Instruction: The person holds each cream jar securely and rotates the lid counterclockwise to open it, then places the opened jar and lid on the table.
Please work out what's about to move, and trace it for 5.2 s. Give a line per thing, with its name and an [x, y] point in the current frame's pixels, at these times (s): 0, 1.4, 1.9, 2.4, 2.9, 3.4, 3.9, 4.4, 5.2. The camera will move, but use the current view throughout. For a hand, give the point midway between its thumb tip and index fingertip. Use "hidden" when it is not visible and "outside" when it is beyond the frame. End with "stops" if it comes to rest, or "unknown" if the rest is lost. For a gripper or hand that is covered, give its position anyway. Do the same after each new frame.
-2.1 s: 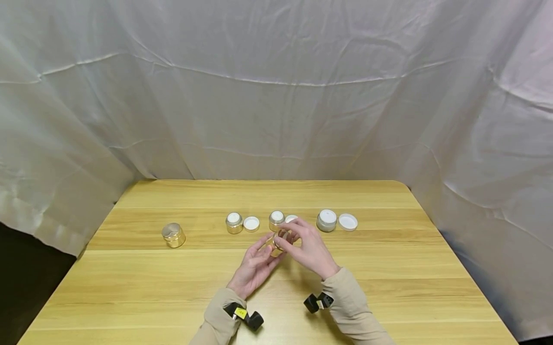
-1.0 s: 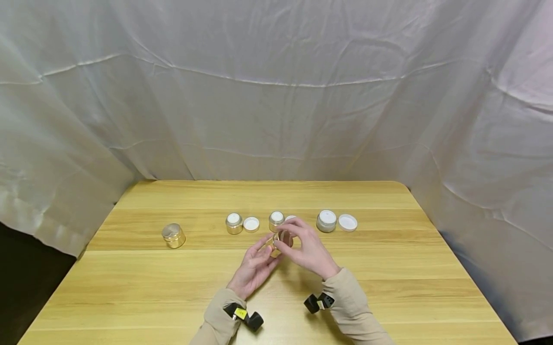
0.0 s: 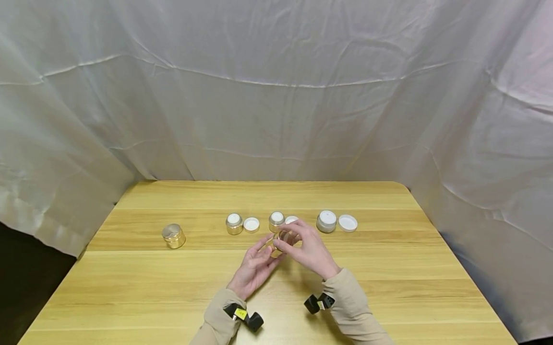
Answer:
gold lid with white lining: [284, 239] [285, 239] [284, 239] [284, 239] [284, 238] [283, 239] [282, 239] [288, 231] [302, 234]
right hand: [278, 236] [277, 236] [276, 239] [276, 238] [277, 235] [276, 240] [280, 245] [286, 235] [299, 235]

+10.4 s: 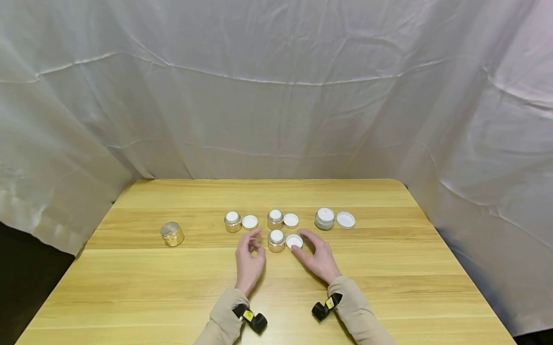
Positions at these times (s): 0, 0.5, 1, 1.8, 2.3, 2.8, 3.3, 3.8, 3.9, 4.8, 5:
gold cream jar with gold lid: [172, 234] [172, 234] [172, 234] [172, 234] [172, 234] [172, 234] [171, 233] [173, 233] [172, 232] [181, 226] [185, 224]
left hand: [263, 240] [236, 233] [196, 231] [169, 231] [171, 229] [172, 228] [172, 227] [173, 228] [173, 228] [187, 223] [192, 221]
right hand: [297, 240] [306, 233] stops

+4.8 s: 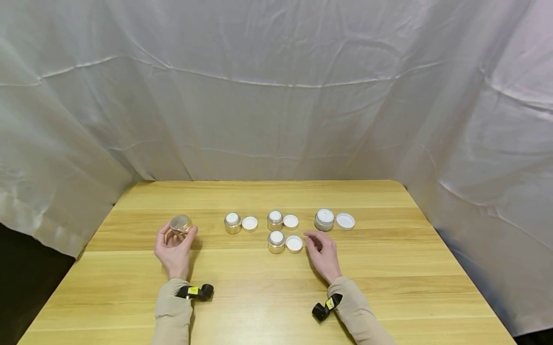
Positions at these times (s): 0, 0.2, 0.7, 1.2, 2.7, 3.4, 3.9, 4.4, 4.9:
gold cream jar with gold lid: [181, 227] [186, 225] [200, 224] [221, 225] [266, 240] stops
left hand: [188, 224] [192, 223] [202, 226] [221, 225] [265, 237] stops
right hand: [307, 237] [308, 237] [307, 237] [307, 236] [307, 233] [270, 231] [268, 238] stops

